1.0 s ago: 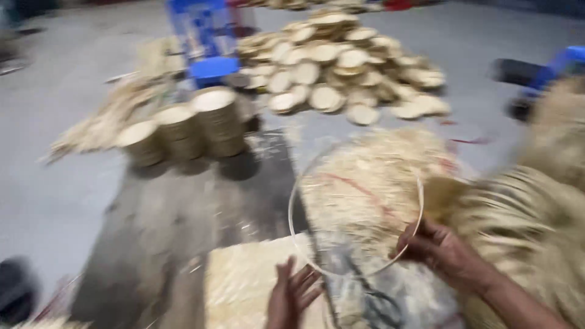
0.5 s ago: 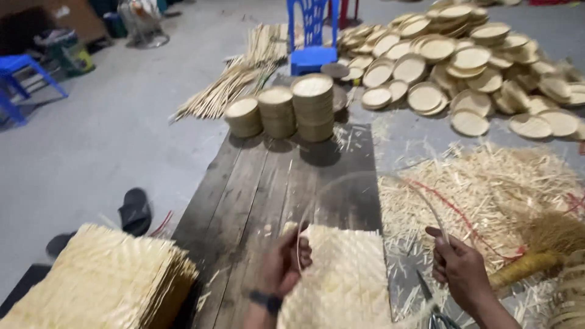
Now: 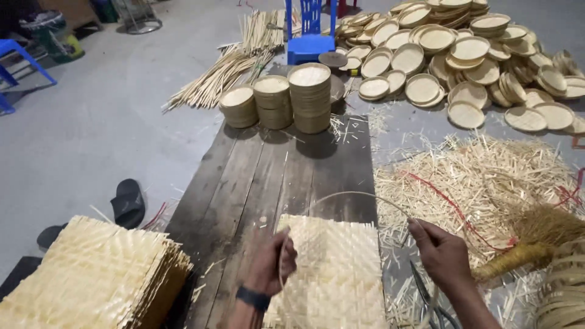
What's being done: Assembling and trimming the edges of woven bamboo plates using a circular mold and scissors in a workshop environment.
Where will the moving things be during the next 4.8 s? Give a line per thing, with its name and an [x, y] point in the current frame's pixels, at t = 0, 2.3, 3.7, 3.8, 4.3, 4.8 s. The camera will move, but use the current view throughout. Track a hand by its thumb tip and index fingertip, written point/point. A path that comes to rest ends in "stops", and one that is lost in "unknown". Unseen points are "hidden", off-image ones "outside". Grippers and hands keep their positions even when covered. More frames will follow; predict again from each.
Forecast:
thin bamboo hoop: [358, 256] hidden [336, 278] [335, 283] [335, 282] [337, 288]
left hand: [284, 230]/[287, 246] [278, 218]/[277, 233] [280, 263]/[278, 259] [283, 271]/[279, 266] [284, 276]/[280, 269] [285, 278]/[281, 274]
right hand: [415, 228]/[408, 229] [432, 233]/[414, 239] [387, 277]/[390, 269] [383, 284]/[387, 274] [383, 290]/[389, 286] [384, 292]/[390, 289]

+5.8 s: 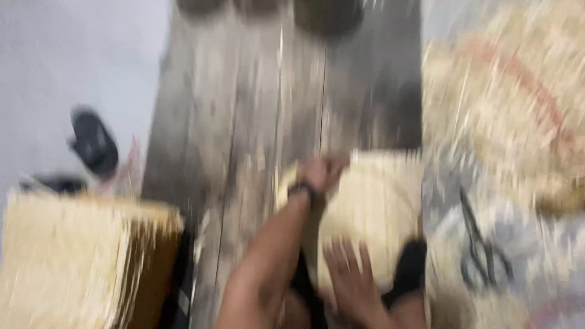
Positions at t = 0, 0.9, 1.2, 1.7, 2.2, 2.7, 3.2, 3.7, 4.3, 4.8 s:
thin bamboo hoop: [362, 225] [353, 224] [353, 225] [356, 224] [339, 224] [349, 221] [380, 240] [378, 243] [377, 243] [379, 232]
woven bamboo mat: [360, 221] [362, 216] [362, 226] [355, 222] [340, 246] [356, 252] [426, 276] [410, 257] [436, 263] [436, 253]
left hand: [346, 162]/[334, 158] [347, 159]/[341, 163] [345, 161]/[335, 170] [301, 178]/[303, 192] [272, 189]/[269, 193] [280, 199]/[286, 205] [271, 207]/[294, 209] [365, 195]/[356, 170] [379, 199]/[357, 175] [408, 251]/[358, 195]
right hand: [320, 290]/[329, 250] [393, 182]/[393, 200] [395, 176]/[394, 189] [319, 164]/[336, 169] [406, 193]/[394, 175] [431, 224]/[430, 220] [487, 202]/[445, 209] [416, 225]/[428, 209] [452, 230]/[463, 220] [474, 283]/[484, 271]

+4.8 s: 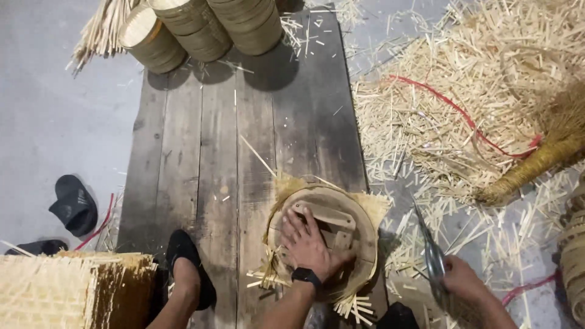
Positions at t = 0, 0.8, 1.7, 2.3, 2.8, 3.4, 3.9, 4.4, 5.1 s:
thin bamboo hoop: [323, 243] [326, 249] [330, 254] stops
woven bamboo mat: [323, 243] [326, 249] [328, 252] stops
round wooden mold: [324, 242] [328, 249] [331, 254] stops
large metal scissors: [432, 253] [387, 242] [382, 227] [388, 232] [389, 229] [388, 223] [375, 213] [383, 219] [385, 224]
left hand: [352, 256]/[299, 211] [357, 252]/[302, 212] [357, 272]/[316, 214] [363, 235]/[310, 215] [365, 259]/[327, 214] [360, 286]/[349, 224] [371, 245]/[321, 228] [373, 276]/[333, 237] [347, 298]/[341, 247]
right hand: [433, 280]/[442, 266] [391, 258]/[412, 248] [394, 239]/[407, 221] [399, 235]/[405, 234] [408, 221]/[405, 229] [400, 231]/[396, 223] [391, 234]/[399, 224] [399, 233]/[406, 233] [402, 235]/[409, 230]

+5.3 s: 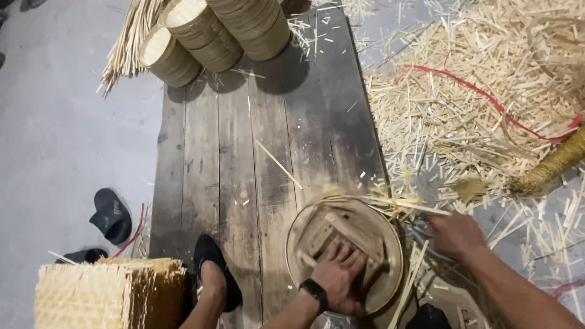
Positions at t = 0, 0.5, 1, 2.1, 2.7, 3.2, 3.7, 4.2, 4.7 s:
thin bamboo hoop: [345, 257] [344, 252] [342, 250] [333, 236] [333, 246] [335, 256] [335, 260] [331, 251] [335, 248]
woven bamboo mat: [345, 257] [344, 252] [342, 250] [333, 236] [333, 246] [335, 256] [335, 260] [331, 251] [335, 248]
round wooden mold: [346, 257] [344, 254] [343, 252] [332, 237] [333, 245] [337, 258] [337, 262] [332, 257] [338, 257]
large metal scissors: [413, 225] [414, 221] [413, 212] [412, 241] [415, 227] [407, 226] [431, 212] [461, 207] [461, 207]
left hand: [363, 295]/[357, 244] [382, 252]/[333, 219] [377, 265]/[342, 221] [365, 223]/[316, 203] [364, 253]/[333, 213] [347, 289]/[360, 248] [344, 303]/[362, 258] [332, 235]/[328, 230] [355, 206]/[350, 201]
right hand: [424, 231]/[430, 229] [429, 229]/[427, 220] [425, 221]/[431, 216] [416, 255]/[436, 248] [418, 239]/[437, 227] [419, 237]/[419, 223] [434, 224]/[437, 215] [413, 241]/[412, 243] [388, 252]/[391, 256]

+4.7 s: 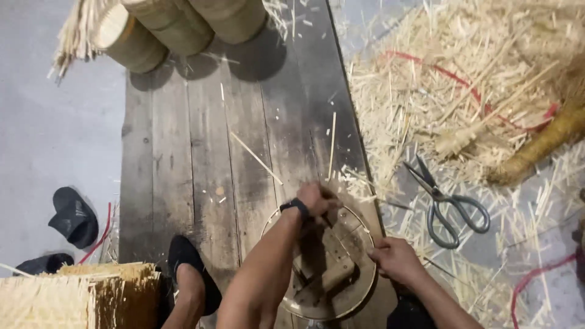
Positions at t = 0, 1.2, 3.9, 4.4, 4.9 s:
thin bamboo hoop: [318, 260] [334, 249] [170, 153] stops
woven bamboo mat: [318, 260] [334, 249] [170, 154] stops
round wooden mold: [322, 260] [334, 249] [277, 239] stops
woven bamboo mat: hidden hidden outside outside [316, 245]
left hand: [338, 207]/[333, 201] [297, 287]/[293, 289] outside outside outside/[286, 316]
right hand: [372, 253]/[375, 256] [389, 270]/[388, 273] unknown

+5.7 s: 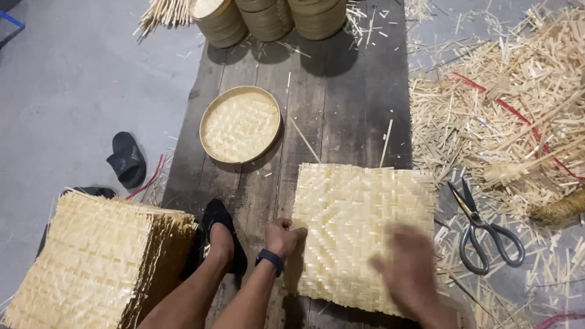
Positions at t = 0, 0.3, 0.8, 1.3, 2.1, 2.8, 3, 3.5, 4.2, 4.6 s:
woven bamboo mat: [364, 238] [374, 234] [356, 229] [340, 215] [348, 217] [332, 265] stops
thin bamboo hoop: hidden hidden hidden hidden hidden [403, 318] [388, 266] [360, 234] [359, 223] [343, 214]
left hand: [304, 229]/[293, 230] [301, 225]/[295, 222] [299, 224]/[287, 216] [333, 255]/[340, 225] [342, 232]/[340, 202] [321, 204]/[343, 274] [296, 220]/[294, 210] [261, 179]/[274, 195] [261, 191]/[268, 199] [250, 182]/[250, 196]
right hand: [373, 259]/[389, 227] [354, 259]/[358, 228] [350, 255]/[353, 223] [451, 242]/[453, 213] outside [344, 254]/[374, 247] [449, 180]/[436, 156] [476, 198]/[464, 174] [479, 213]/[467, 183] [453, 227]/[447, 194]

